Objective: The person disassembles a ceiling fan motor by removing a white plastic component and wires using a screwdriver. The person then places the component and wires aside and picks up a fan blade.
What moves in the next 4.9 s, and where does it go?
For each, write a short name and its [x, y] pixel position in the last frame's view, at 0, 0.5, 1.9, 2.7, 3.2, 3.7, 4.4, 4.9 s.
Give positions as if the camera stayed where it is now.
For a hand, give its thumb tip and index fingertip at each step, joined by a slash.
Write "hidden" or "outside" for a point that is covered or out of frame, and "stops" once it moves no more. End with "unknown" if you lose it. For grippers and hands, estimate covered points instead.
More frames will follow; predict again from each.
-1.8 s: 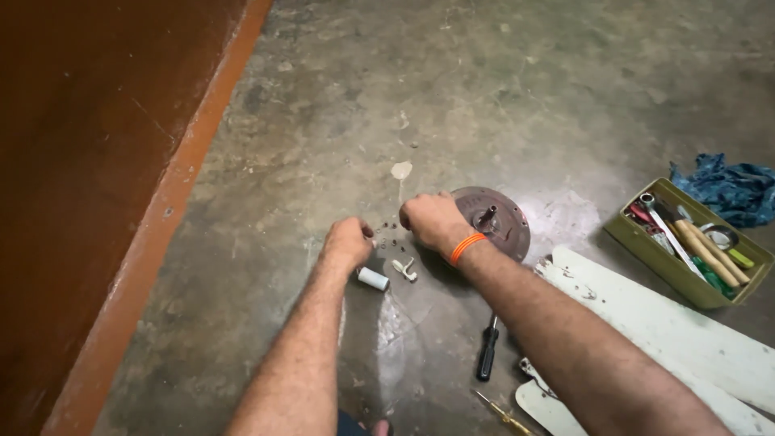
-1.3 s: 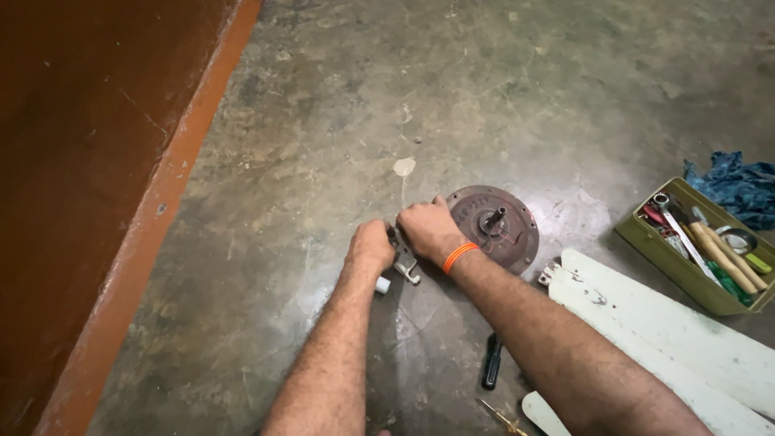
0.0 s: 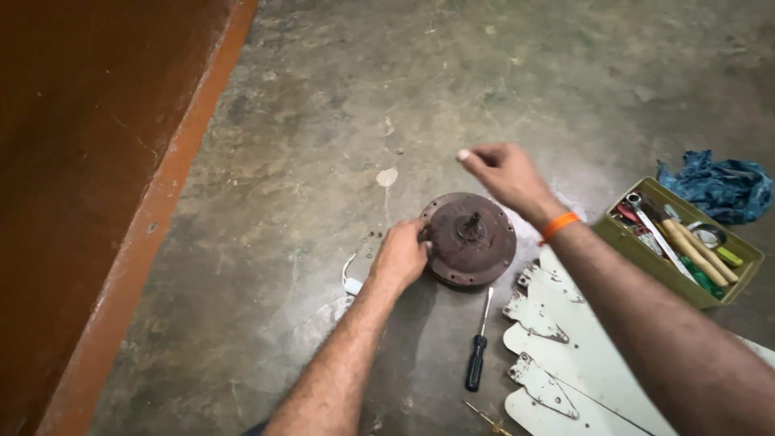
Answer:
left hand: [428, 244]/[427, 221] [437, 253]/[444, 226] [441, 259]/[448, 236] [442, 258]/[449, 236] [440, 259]/[450, 237] [442, 256]/[454, 235] [448, 263]/[453, 247] [475, 251]/[475, 230]
right hand: [463, 158]/[469, 162] [548, 219]/[551, 213] [603, 247]/[597, 246] [580, 247]/[574, 242] [560, 241]/[554, 238] [487, 205]/[487, 198] [404, 207]/[398, 206] [399, 218]/[397, 219]

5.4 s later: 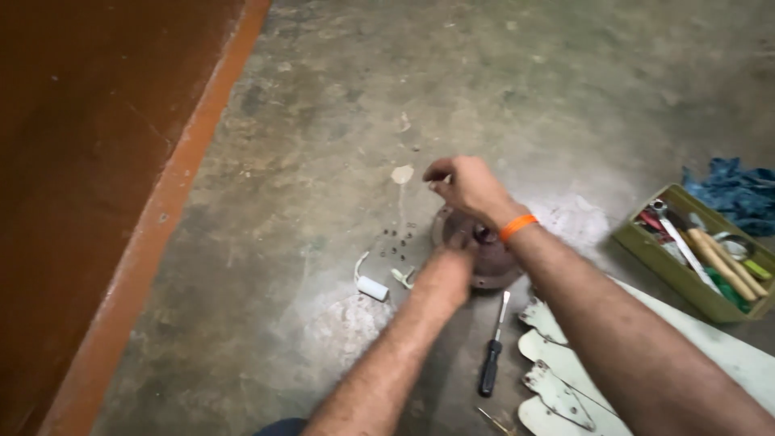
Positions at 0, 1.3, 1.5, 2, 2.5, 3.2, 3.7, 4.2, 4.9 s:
left hand: [463, 266]/[471, 253] [473, 250]/[471, 241] [469, 251]/[470, 244] [453, 236]/[449, 234] [446, 251]/[442, 226] [443, 249]/[440, 224] [460, 264]/[436, 218] [474, 279]/[466, 224] [471, 271]/[469, 237]
right hand: [434, 186]/[428, 177] [498, 252]/[500, 227] [505, 243]/[504, 233] [524, 229]/[519, 218] [523, 215]/[528, 188] [502, 207]/[503, 201] [515, 237]/[529, 205] [496, 259]/[497, 224] [523, 250]/[526, 243]

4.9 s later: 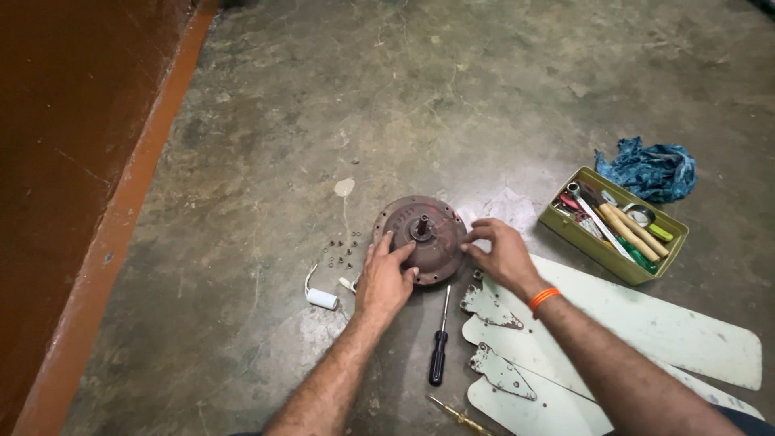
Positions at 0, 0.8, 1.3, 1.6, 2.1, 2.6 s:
white fan blade with metal bracket: [622, 315] [632, 309] [606, 270] [558, 259] [497, 225] [456, 207]
left hand: [415, 273]/[411, 241] [420, 267]/[415, 248] [438, 248]/[432, 246] [480, 247]/[467, 228] [411, 204]/[423, 196] [348, 196]/[351, 185]
right hand: [463, 247]/[466, 241] [521, 238]/[526, 234] [531, 179]/[534, 184] [505, 165]/[508, 173] [483, 195]/[499, 189] [504, 216]/[518, 214]

